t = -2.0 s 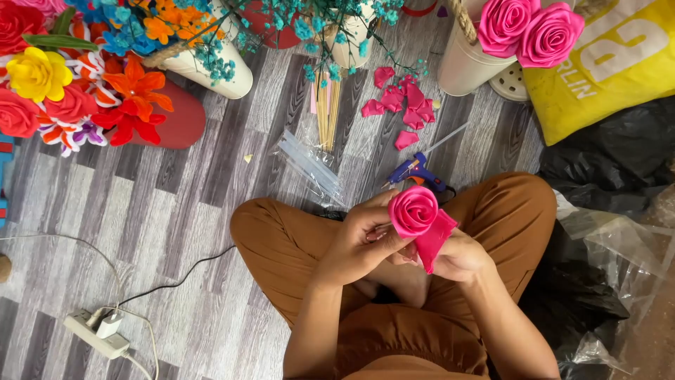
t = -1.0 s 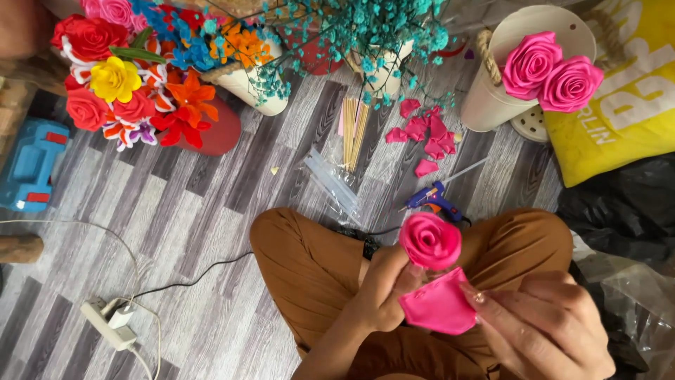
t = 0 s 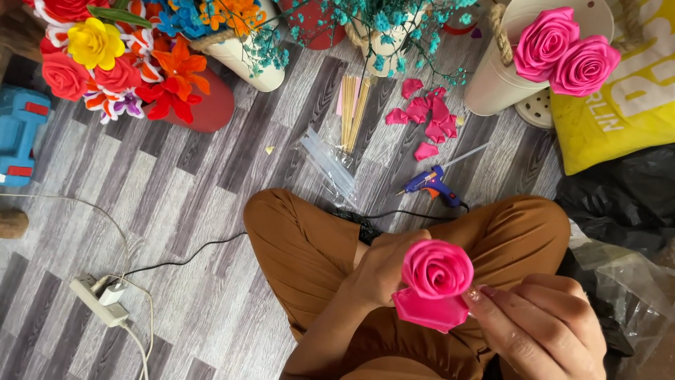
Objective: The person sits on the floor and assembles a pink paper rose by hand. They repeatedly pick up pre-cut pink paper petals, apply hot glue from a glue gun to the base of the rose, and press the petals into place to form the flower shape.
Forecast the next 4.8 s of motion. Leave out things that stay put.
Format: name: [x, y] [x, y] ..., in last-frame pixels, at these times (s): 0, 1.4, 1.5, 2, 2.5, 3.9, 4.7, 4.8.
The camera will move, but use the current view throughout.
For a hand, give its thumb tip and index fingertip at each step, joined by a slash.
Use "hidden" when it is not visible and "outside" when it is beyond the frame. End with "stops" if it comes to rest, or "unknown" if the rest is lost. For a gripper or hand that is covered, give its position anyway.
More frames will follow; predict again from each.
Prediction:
pink rose on a wooden stick: [437, 270] [439, 302] [438, 300] [444, 282] [449, 275] [462, 254] [466, 247] [466, 246]
pink petal: [430, 310] [409, 317] [407, 315] [411, 292] [416, 284] hidden hidden hidden
left hand: [446, 277]/[437, 264] [436, 254]/[420, 271] [435, 253]/[420, 270] [413, 222]/[414, 249] [411, 220]/[416, 242] [447, 257]/[437, 230] [458, 246]/[450, 225] [457, 245]/[449, 222]
right hand: [476, 302]/[473, 288] [480, 321]/[471, 309] [450, 316]/[475, 309] [479, 278]/[454, 256] [480, 268]/[466, 253] [425, 253]/[478, 238] [452, 235]/[471, 238] [453, 234]/[470, 236]

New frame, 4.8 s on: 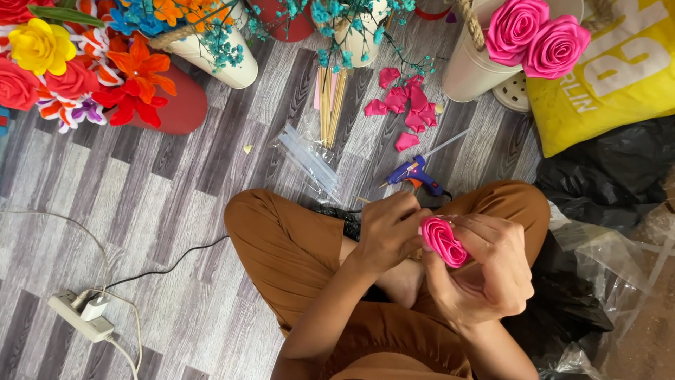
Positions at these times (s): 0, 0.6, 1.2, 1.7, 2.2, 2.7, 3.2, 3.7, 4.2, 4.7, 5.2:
pink rose on a wooden stick: [443, 242] [441, 246] [442, 252] [440, 250] [415, 247] [431, 278] [439, 279] [436, 290] [431, 293] [400, 247] [408, 245]
left hand: [434, 242]/[427, 217] [433, 240]/[440, 212] [444, 246]/[443, 220] [448, 231]/[446, 213] [425, 249]/[434, 233] [420, 279]/[440, 256] [414, 299]/[426, 256] [416, 279]/[427, 259] [424, 267]/[422, 254] [395, 240]/[400, 234] [401, 235]/[405, 234]
right hand: [429, 231]/[446, 233] [429, 234]/[447, 236] [431, 238]/[447, 246] [426, 236]/[445, 247] [475, 300]/[495, 221] [459, 299]/[454, 233] [453, 294]/[492, 261] [451, 295]/[494, 268] [444, 296]/[481, 278] [426, 291]/[447, 226] [401, 280]/[408, 228]

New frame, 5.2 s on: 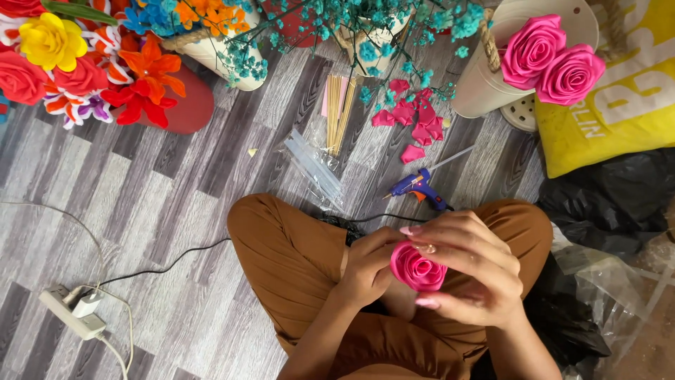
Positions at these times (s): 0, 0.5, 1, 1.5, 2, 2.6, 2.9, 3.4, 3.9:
pink rose on a wooden stick: [418, 266] [365, 228] [354, 222] [375, 148] [378, 167] [364, 172] [360, 176] [362, 179] [371, 188]
pink petal: [411, 154] [411, 154] [411, 160] [409, 158] [410, 187] [404, 185] [395, 185] [388, 181] [396, 193]
blue hot glue gun: [417, 185] [417, 185] [417, 185] [417, 185] [417, 185] [417, 185] [418, 186] [452, 190] [445, 201]
left hand: [410, 254]/[413, 252] [355, 225]/[367, 220] [381, 226]/[369, 219] [390, 170]/[381, 170] [396, 193]/[395, 193] [378, 194]/[381, 190] [370, 195]/[374, 192] [362, 192]/[365, 196] [367, 200]/[366, 211]
right hand: [412, 304]/[421, 252] [422, 152]/[422, 140] [417, 161]/[420, 154] [428, 164]/[422, 148] [429, 183]/[420, 173] [433, 173]/[442, 165] [412, 203]/[432, 188] [445, 200]/[451, 200] [433, 202]/[458, 205]

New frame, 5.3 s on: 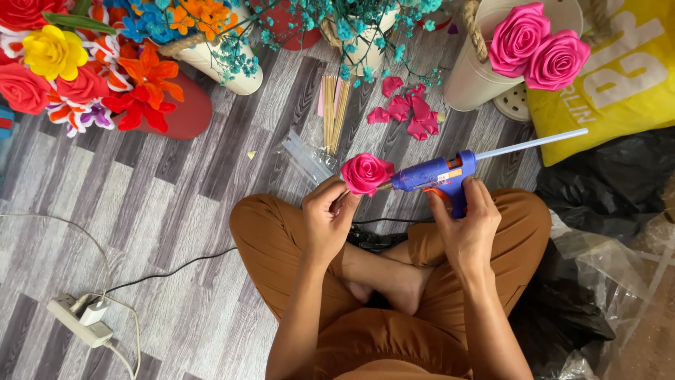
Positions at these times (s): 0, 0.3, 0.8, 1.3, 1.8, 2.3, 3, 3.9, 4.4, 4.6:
pink rose on a wooden stick: [364, 174] [359, 176] [358, 179] [354, 179] [355, 179] [353, 180] [363, 201] [411, 210] [413, 227] [411, 242]
pink petal: [388, 170] [385, 172] [385, 173] [380, 173] [380, 174] [378, 177] [410, 212] [451, 261] [487, 302] [464, 296]
blue hot glue gun: [439, 177] [442, 178] [444, 177] [443, 174] [446, 174] [444, 174] [409, 169] stops
left hand: [362, 185]/[362, 199] [359, 186]/[360, 199] [360, 188]/[363, 199] [354, 189]/[359, 195] [355, 189]/[359, 198] [351, 191]/[358, 195] [378, 219]/[381, 217] [423, 248]/[422, 263] [401, 259]/[411, 269] [399, 264]/[413, 259]
right hand: [430, 192]/[456, 192] [430, 192]/[457, 192] [433, 193]/[460, 193] [435, 190]/[461, 190] [438, 190]/[463, 191] [437, 190]/[462, 191] [407, 183]/[427, 174] [422, 228]/[417, 228] [482, 285]/[487, 272] [491, 298]/[509, 277]

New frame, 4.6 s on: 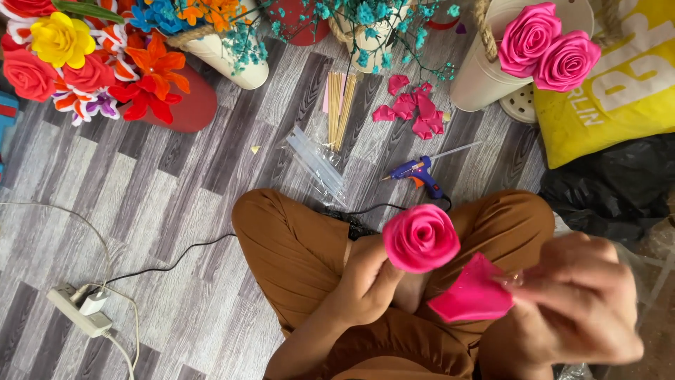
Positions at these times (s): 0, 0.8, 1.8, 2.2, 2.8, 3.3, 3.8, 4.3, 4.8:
pink rose on a wooden stick: [421, 239] [435, 293] [436, 313] [428, 318] [423, 300] [424, 296] [424, 293] [419, 287] [424, 280]
pink petal: [474, 293] [451, 335] [444, 351] [436, 353] hidden hidden hidden hidden hidden
left hand: [408, 260]/[422, 255] [445, 282]/[428, 279] [451, 281]/[420, 288] [442, 286]/[412, 289] [429, 253]/[397, 272] [430, 259]/[401, 267] [423, 256]/[400, 258] [427, 256]/[399, 254] [420, 248]/[405, 246]
right hand: [501, 296]/[519, 276] [482, 318]/[490, 322] [478, 322]/[484, 339] [470, 333]/[496, 307] [467, 294]/[452, 281] [463, 282]/[449, 272] [464, 279]/[454, 270] [454, 317]/[449, 266] [412, 299]/[449, 256]

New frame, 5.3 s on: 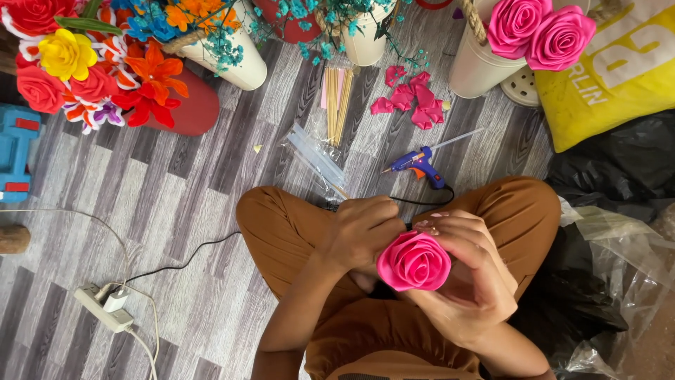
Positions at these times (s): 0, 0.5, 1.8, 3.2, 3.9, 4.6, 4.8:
pink rose on a wooden stick: [415, 262] [421, 243] [434, 207] [436, 223] [422, 230] [425, 270] [427, 277]
left hand: [410, 228]/[394, 235] [412, 217]/[395, 226] [418, 218]/[422, 195] [407, 234]/[415, 246] [420, 252]/[429, 206] [428, 268]/[429, 238] [429, 264]/[434, 239]
right hand: [394, 280]/[430, 237] [403, 246]/[426, 222] [412, 208]/[436, 191] [449, 240]/[460, 197] [433, 234]/[445, 211] [459, 288]/[457, 266] [479, 298]/[488, 254]

